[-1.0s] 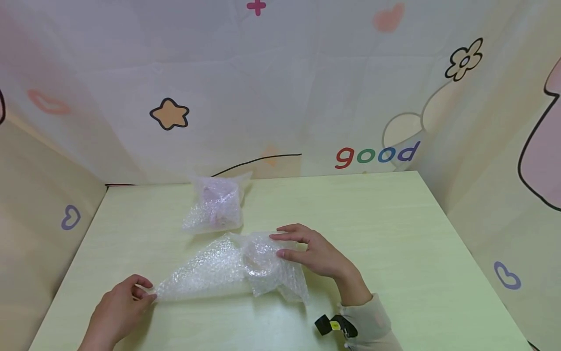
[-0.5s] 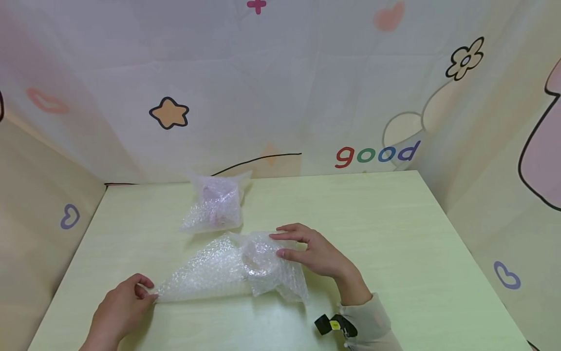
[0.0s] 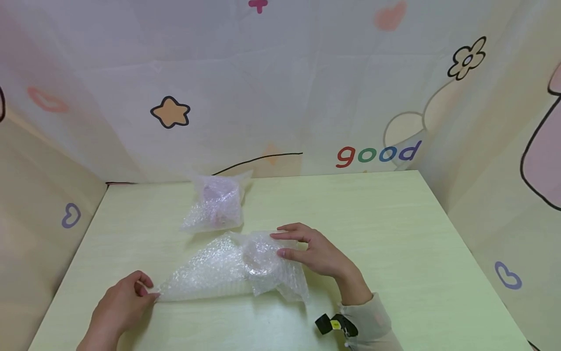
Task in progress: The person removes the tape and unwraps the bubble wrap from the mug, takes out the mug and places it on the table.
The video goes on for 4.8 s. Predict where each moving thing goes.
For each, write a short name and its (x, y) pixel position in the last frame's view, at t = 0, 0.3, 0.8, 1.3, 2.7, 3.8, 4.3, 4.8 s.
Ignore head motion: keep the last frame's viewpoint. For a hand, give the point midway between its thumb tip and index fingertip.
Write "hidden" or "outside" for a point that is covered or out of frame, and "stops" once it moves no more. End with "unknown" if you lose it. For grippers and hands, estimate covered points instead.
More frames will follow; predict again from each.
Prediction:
right hand: (279, 241) (279, 241) (279, 241) (277, 243) (265, 250) (272, 241) (282, 237) (286, 234)

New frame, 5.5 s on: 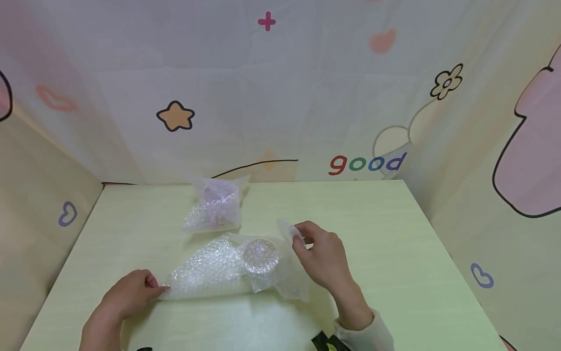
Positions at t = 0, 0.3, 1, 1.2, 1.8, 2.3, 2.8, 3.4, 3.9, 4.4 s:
clear bubble wrap sheet: (243, 266) (243, 266) (244, 266) (244, 267) (246, 266) (271, 266) stops
left hand: (175, 281) (174, 282) (171, 269) (177, 262) (237, 254) (277, 253) (278, 258) (278, 258) unknown
right hand: (295, 231) (299, 230) (302, 230) (302, 231) (305, 232) (308, 233) (316, 233) (332, 233) (341, 240) (347, 244)

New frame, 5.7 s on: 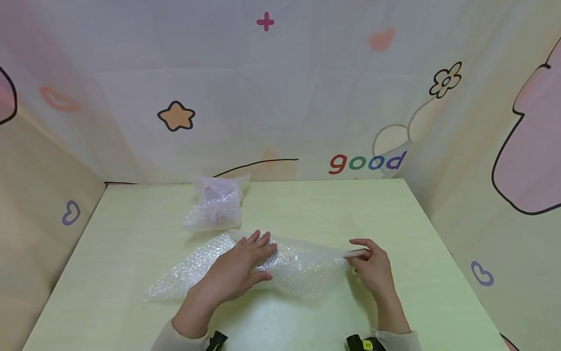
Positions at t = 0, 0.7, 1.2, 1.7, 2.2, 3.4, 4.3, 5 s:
right hand: (347, 243) (347, 243) (346, 242) (345, 244) (345, 250) (344, 246) (315, 249) (290, 256)

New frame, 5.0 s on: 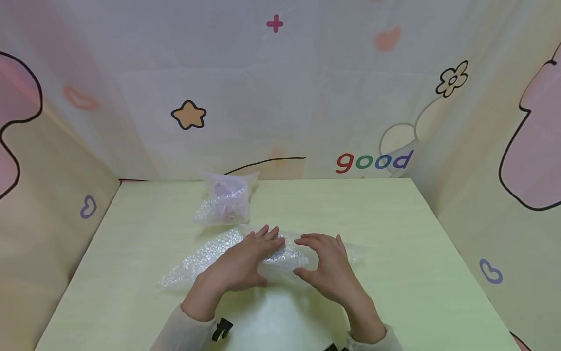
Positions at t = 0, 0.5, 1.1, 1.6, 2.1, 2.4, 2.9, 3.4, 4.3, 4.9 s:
clear bubble wrap sheet: (279, 261) (276, 265) (275, 265) (272, 263) (273, 268) (279, 269) (282, 270) (283, 268) (289, 262) (291, 255)
left hand: (279, 255) (278, 257) (279, 255) (276, 251) (267, 251) (279, 253) (281, 255) stops
right hand: (298, 251) (285, 260) (281, 259) (279, 255) (287, 243) (289, 239) (288, 238) (291, 227) (297, 210) (306, 198)

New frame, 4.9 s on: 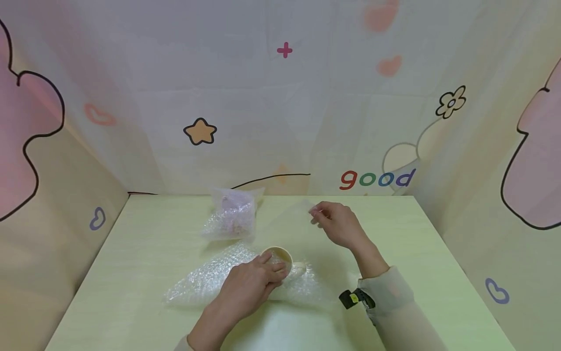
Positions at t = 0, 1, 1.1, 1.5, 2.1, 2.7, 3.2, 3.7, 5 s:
clear bubble wrap sheet: (296, 269) (305, 268) (305, 268) (308, 268) (310, 270) stops
left hand: (288, 272) (287, 271) (287, 270) (289, 266) (289, 267) (290, 266) (292, 267) (295, 258) (296, 264)
right hand: (311, 212) (338, 219) (341, 221) (350, 228) (354, 237) (350, 233) (346, 234) stops

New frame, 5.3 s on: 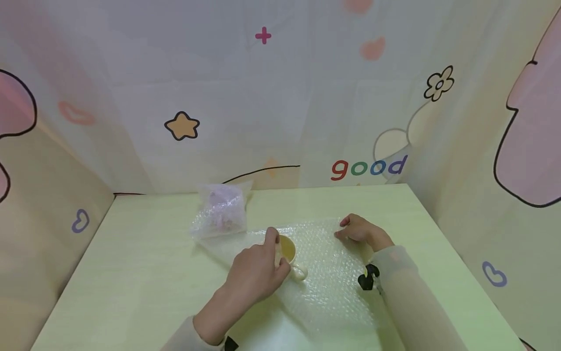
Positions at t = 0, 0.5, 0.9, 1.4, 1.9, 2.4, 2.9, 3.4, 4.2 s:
clear bubble wrap sheet: (302, 266) (299, 276) (291, 284) stops
left hand: (282, 246) (269, 268) (251, 277) (230, 304) (227, 329) (234, 336) (234, 327) stops

